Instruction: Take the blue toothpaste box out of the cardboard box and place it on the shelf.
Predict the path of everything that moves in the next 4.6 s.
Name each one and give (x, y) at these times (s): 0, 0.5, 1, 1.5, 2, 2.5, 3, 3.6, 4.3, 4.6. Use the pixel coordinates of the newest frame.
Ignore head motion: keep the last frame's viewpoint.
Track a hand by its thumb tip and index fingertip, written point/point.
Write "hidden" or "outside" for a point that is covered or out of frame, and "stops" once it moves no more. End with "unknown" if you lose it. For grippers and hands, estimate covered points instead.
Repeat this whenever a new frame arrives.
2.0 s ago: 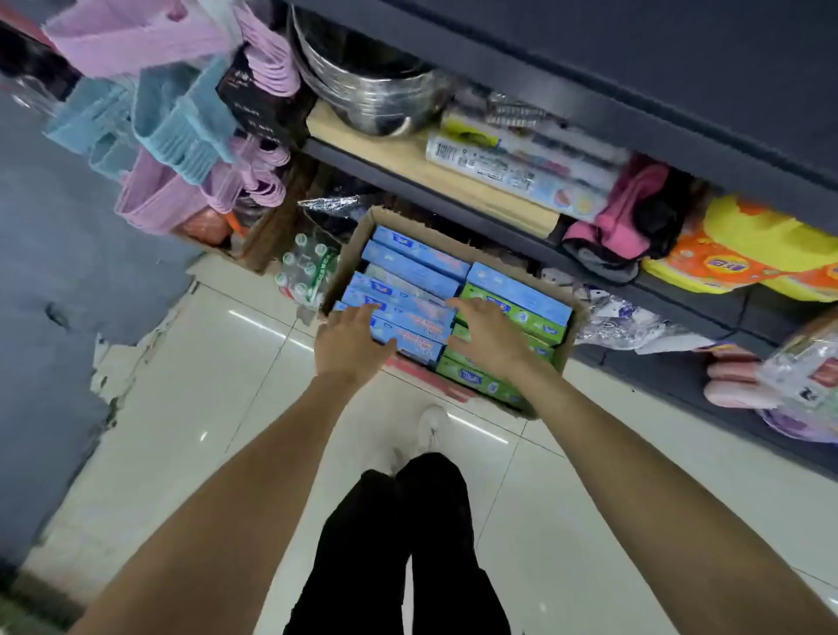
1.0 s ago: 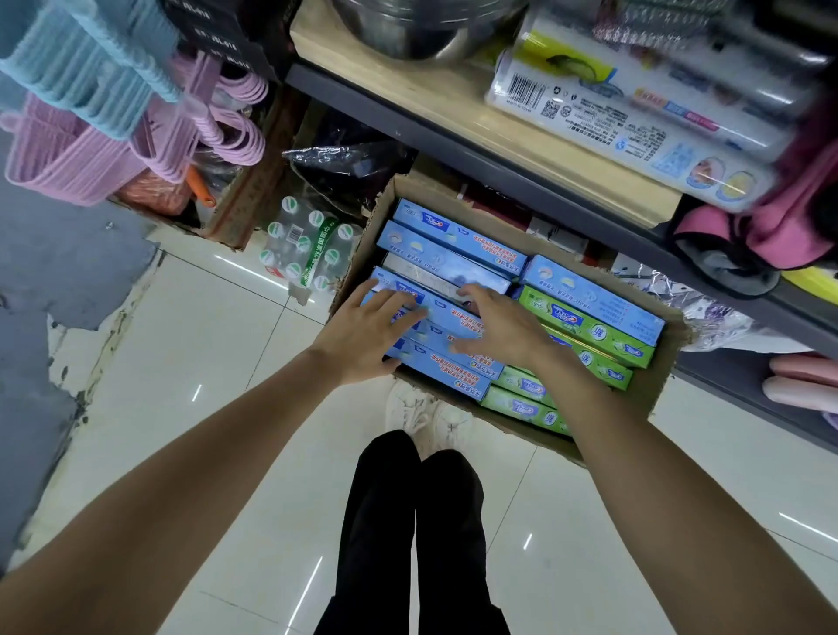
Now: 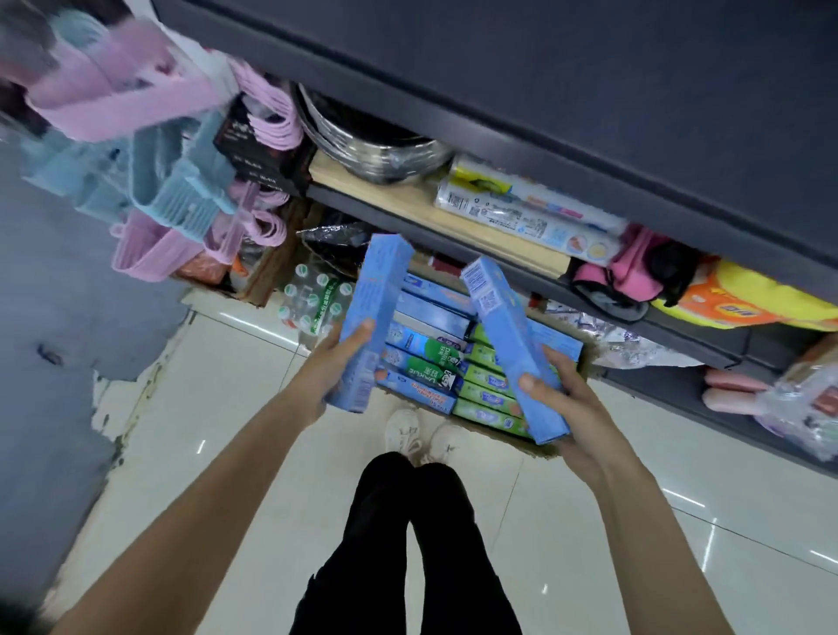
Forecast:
blue Crest toothpaste box: (515, 348) (566, 359) (497, 185) (375, 17) (336, 71) outside outside stops
blue Crest toothpaste box: (371, 322) (333, 266) (278, 132) (175, 23) outside (139, 34) outside outside outside outside
left hand: (375, 318)/(379, 324) (338, 305)/(356, 290) (274, 151)/(288, 152) (125, 38)/outside outside outside outside (225, 28)/outside (300, 282)/(296, 265) (389, 381)/(385, 345)
right hand: (521, 376)/(524, 344) (699, 506)/(561, 384) (468, 182)/(455, 181) outside outside outside outside outside (442, 307)/(429, 303) (452, 349)/(446, 329)

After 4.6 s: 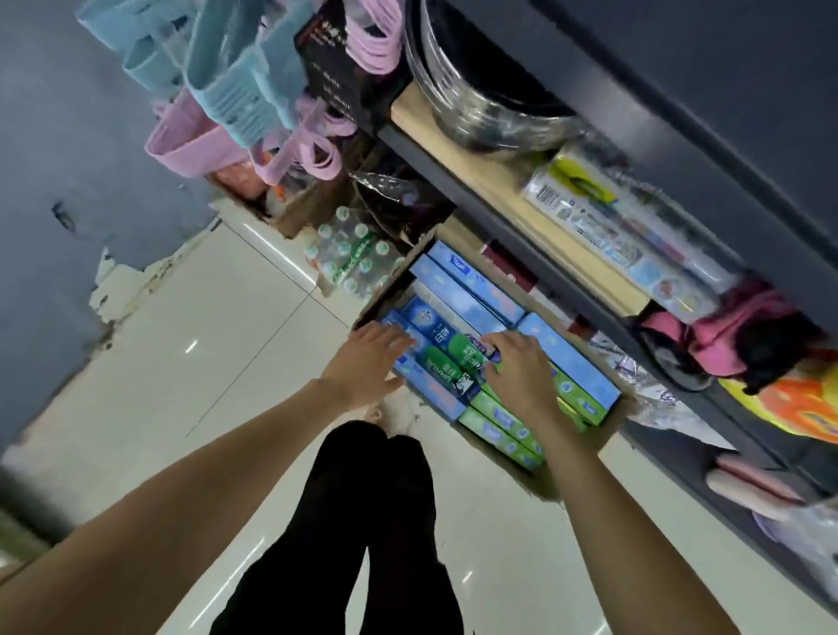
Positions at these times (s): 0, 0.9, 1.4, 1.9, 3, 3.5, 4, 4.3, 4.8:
blue Crest toothpaste box: (570, 360) (557, 364) (574, 400) (671, 454) outside outside outside stops
blue Crest toothpaste box: (424, 381) (411, 372) (438, 341) (459, 379) outside outside outside outside outside
left hand: (408, 374)/(415, 332) (432, 389)/(428, 357) (442, 299)/(464, 330) (515, 389)/(481, 339) outside outside outside outside outside
right hand: (485, 360)/(485, 336) (541, 368)/(562, 340) (589, 381)/(566, 365) (695, 421)/(647, 428) outside outside outside outside (551, 106)/(529, 90)

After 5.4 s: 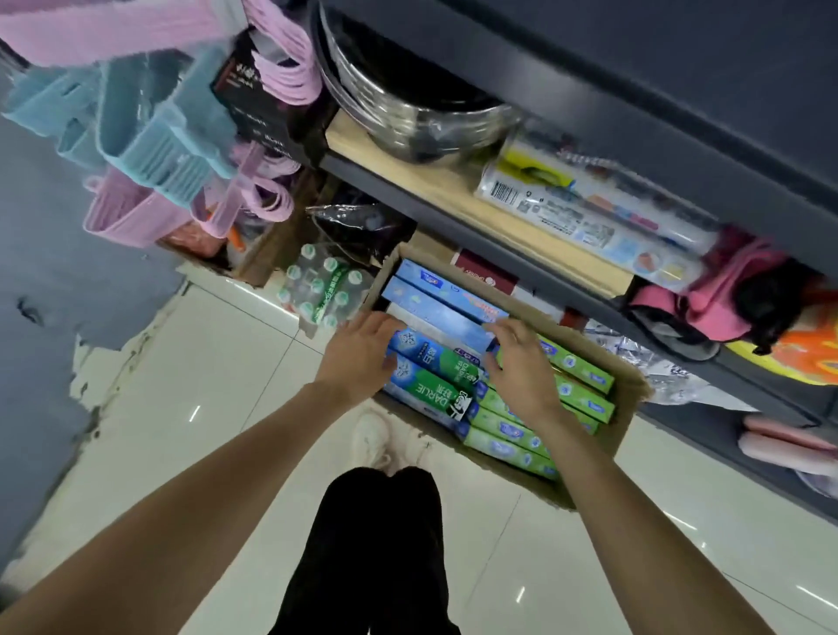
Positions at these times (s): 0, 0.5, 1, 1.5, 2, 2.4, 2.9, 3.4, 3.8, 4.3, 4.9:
blue Crest toothpaste box: (450, 293) (437, 291) (531, 377) (605, 409) (585, 379) outside outside outside outside outside outside
blue Crest toothpaste box: (437, 316) (437, 316) (438, 317) (411, 303) (227, 353) outside outside outside outside outside outside
left hand: (392, 350)/(402, 320) (413, 330)/(424, 305) (438, 328)/(456, 300) (410, 277)/(442, 300) (148, 329)/(243, 335) outside outside outside outside outside outside
right hand: (489, 353)/(486, 325) (467, 339)/(475, 321) (549, 380)/(541, 371) (661, 486)/(573, 407) (628, 469)/(552, 400) outside unknown

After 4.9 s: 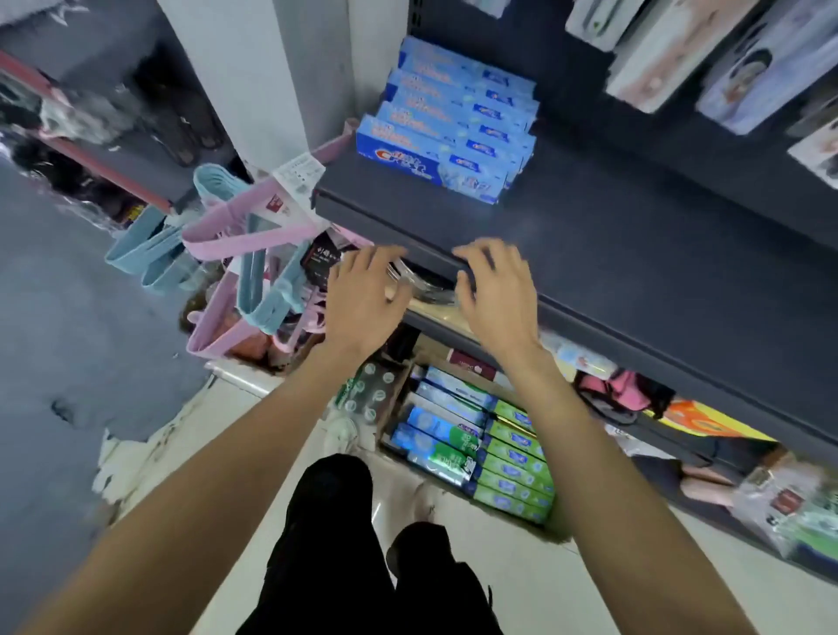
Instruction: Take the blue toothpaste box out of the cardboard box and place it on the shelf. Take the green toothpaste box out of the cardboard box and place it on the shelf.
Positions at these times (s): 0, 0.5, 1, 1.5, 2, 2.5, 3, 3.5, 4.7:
green Crest toothpaste box: (519, 441) (519, 441) (519, 441) (579, 468) (621, 511) (609, 465) (530, 324) (429, 230) (467, 56)
green Crest toothpaste box: (517, 460) (517, 460) (517, 460) (535, 456) (524, 459) (459, 443) (427, 401) (352, 287) (346, 235)
left hand: (403, 277)/(400, 253) (430, 462)/(434, 441) (490, 461)/(482, 429) (522, 456)/(507, 426) (503, 441)/(482, 425) (421, 394)/(426, 365) (482, 378)/(464, 343) (398, 293)/(391, 259) (295, 126)/(347, 153)
right hand: (467, 269)/(461, 250) (524, 481)/(520, 456) (520, 463)/(528, 433) (573, 467)/(576, 453) (601, 486)/(600, 473) (618, 442)/(580, 440) (518, 314)/(528, 299) (461, 199)/(488, 81) (401, 201)/(412, 173)

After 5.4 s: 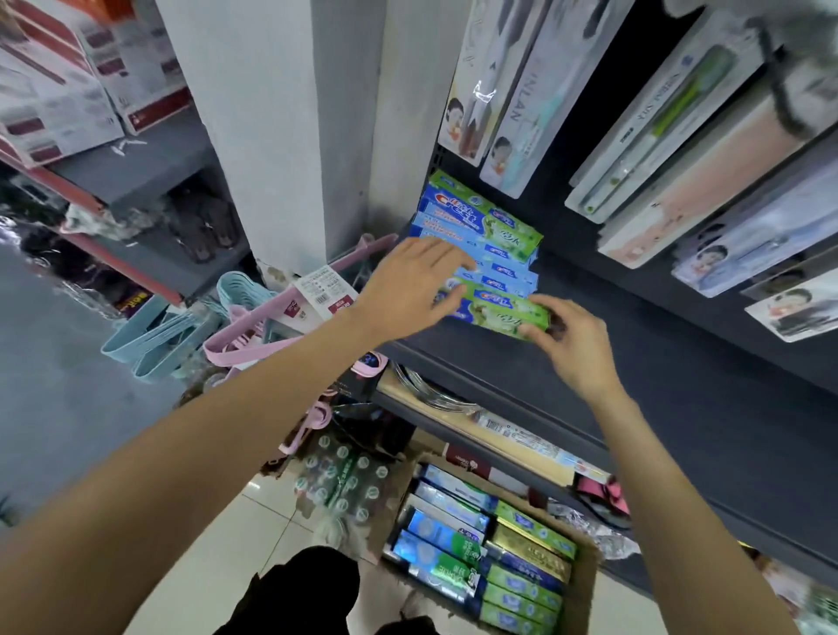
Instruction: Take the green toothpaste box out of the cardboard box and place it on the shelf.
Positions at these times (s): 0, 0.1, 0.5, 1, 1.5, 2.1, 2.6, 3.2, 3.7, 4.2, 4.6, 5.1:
green Crest toothpaste box: (491, 309) (484, 257) (486, 224) stops
green Crest toothpaste box: (536, 530) (536, 530) (536, 530) (536, 530) (524, 521) (607, 580) (641, 611) (554, 449) (494, 223) (488, 252) (488, 242) (488, 242)
green Crest toothpaste box: (525, 588) (525, 588) (525, 588) (525, 588) (532, 588) (518, 596) outside (399, 481) (309, 365) (347, 316) (424, 326) (504, 285)
left hand: (468, 288)/(467, 268) (434, 284)/(441, 269) (422, 321)/(429, 283) (463, 549)/(459, 531) (511, 581)/(505, 546) (520, 606)/(487, 574) outside/(506, 615) (419, 491)/(393, 453) (342, 384)/(317, 355) (346, 321)/(375, 314) (412, 318)/(430, 315) (452, 317)/(442, 287)
right hand: (519, 326)/(527, 299) (528, 292)/(540, 269) (549, 309)/(544, 286) (563, 592)/(548, 570) (553, 542)/(546, 518) (622, 584)/(604, 566) (670, 627)/(621, 612) (536, 470)/(565, 427) (502, 227)/(529, 211) (522, 282)/(560, 268) (477, 286)/(506, 254) (498, 276)/(511, 250)

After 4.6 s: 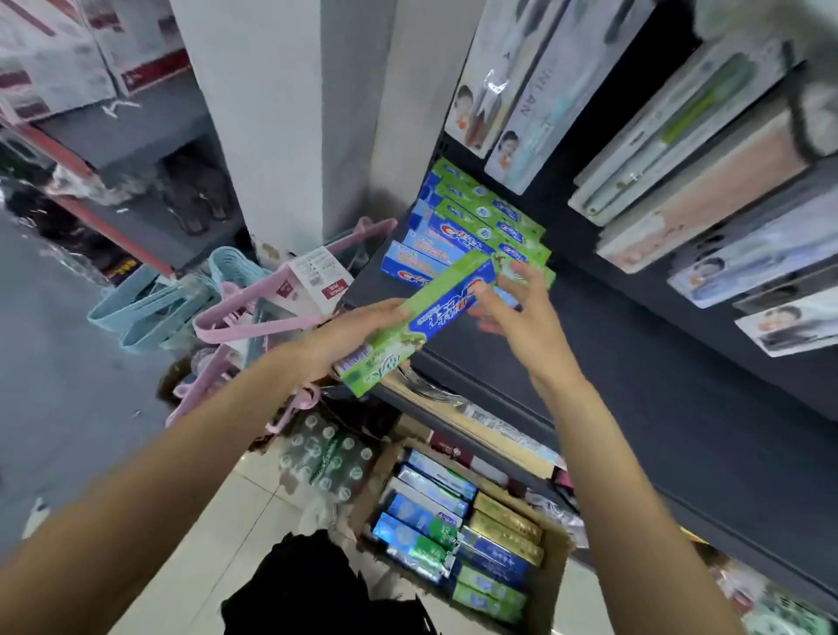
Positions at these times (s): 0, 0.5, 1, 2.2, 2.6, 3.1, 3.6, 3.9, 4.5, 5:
green Crest toothpaste box: (419, 322) (508, 287) (475, 245) hidden hidden hidden (479, 248) stops
green Crest toothpaste box: (492, 588) (492, 588) (492, 588) (478, 579) (518, 563) (578, 610) outside (598, 601) (526, 463) (522, 416)
green Crest toothpaste box: (486, 606) (486, 606) (486, 606) (474, 598) (502, 565) (546, 583) outside (473, 578) (470, 275) (489, 260)
left hand: (407, 311)/(425, 309) (447, 311)/(439, 280) (405, 314)/(408, 264) (471, 600)/(472, 551) (514, 562)/(494, 507) outside/(532, 580) outside/(511, 630) (487, 622)/(465, 582) (442, 285)/(463, 252) (506, 290)/(518, 241)
right hand: (475, 284)/(506, 252) (496, 274)/(511, 248) (478, 282)/(461, 244) (486, 617)/(475, 557) (503, 585)/(516, 545) (573, 610)/(576, 580) outside/(628, 597) (618, 581)/(596, 549) (551, 437)/(537, 432) (539, 407)/(540, 401)

